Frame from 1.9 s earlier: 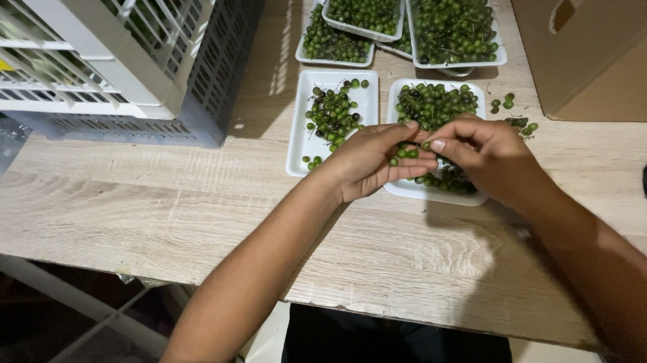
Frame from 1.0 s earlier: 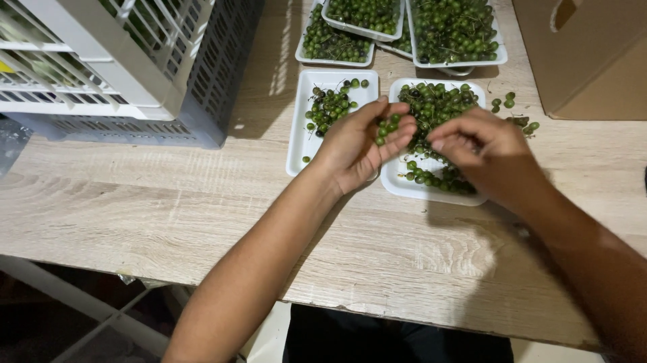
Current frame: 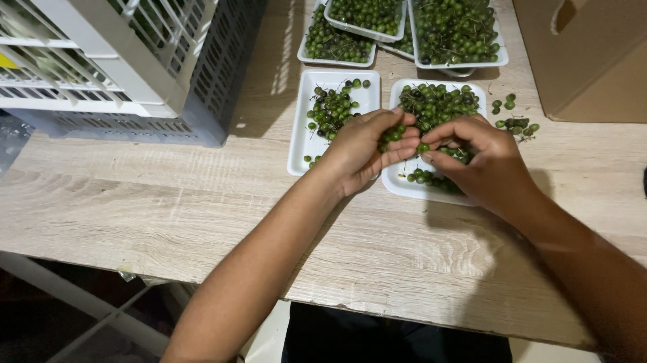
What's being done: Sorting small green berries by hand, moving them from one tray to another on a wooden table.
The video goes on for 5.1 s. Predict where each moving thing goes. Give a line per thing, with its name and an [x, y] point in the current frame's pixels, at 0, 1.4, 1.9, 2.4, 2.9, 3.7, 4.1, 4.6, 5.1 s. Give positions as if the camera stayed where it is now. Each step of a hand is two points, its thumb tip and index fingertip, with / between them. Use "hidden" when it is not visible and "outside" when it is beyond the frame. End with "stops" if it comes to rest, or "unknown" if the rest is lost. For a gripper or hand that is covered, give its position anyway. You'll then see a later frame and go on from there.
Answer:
handful of green berries: [391, 135] [396, 129] [396, 126] [394, 128] [392, 128] [395, 132] [411, 148] [400, 133] [400, 134]
green berry: hidden hidden hidden hidden hidden [431, 178] [432, 144] hidden hidden
left hand: [395, 111]/[412, 122] [402, 104]/[410, 115] [402, 108]/[413, 113] [399, 110]/[411, 114] [395, 107]/[408, 114] [398, 113]/[412, 121] [412, 126]/[427, 138] [405, 112]/[419, 118] [406, 112]/[417, 117]
right hand: [427, 159]/[424, 145] [430, 180]/[427, 172] [520, 108]/[518, 110] [519, 113]/[520, 111] [437, 178]/[428, 172] [442, 177]/[438, 172] [436, 157]/[438, 148] [437, 153]/[434, 152] [433, 189]/[414, 183]

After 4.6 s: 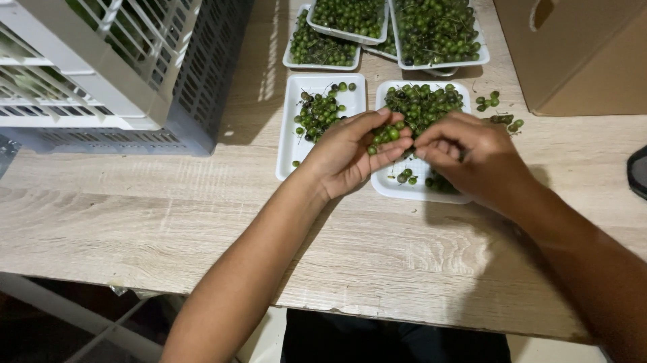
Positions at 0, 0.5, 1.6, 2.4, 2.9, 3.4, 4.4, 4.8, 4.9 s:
handful of green berries: [385, 135] [385, 136] [395, 149] [384, 139] [382, 137] [395, 151] [388, 138] stops
left hand: [388, 114]/[403, 120] [389, 114]/[401, 119] [401, 128]/[413, 133] [387, 119]/[402, 124] [386, 117]/[400, 122] [401, 130]/[412, 137] [391, 115]/[404, 122] [381, 107]/[401, 121] [379, 107]/[401, 122]
right hand: [423, 154]/[419, 152] [421, 189]/[403, 183] [418, 154]/[409, 130] [418, 187]/[414, 189] [412, 183]/[409, 181] [414, 158]/[411, 141] [433, 153]/[428, 150] [426, 185]/[426, 186] [427, 179]/[425, 179]

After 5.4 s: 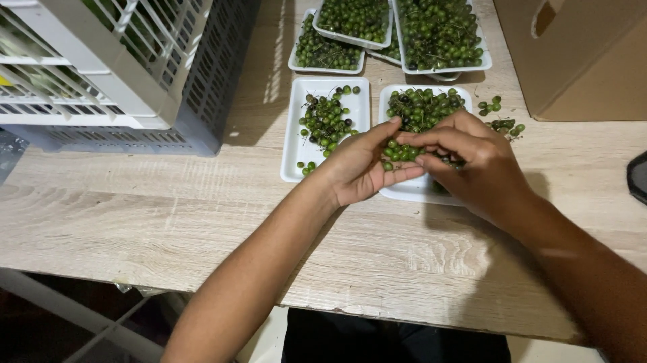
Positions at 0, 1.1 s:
handful of green berries: [400, 152] [311, 108]
left hand: [401, 119]/[415, 134] [293, 70]/[318, 72]
right hand: [422, 161]/[411, 141] [446, 133]/[435, 122]

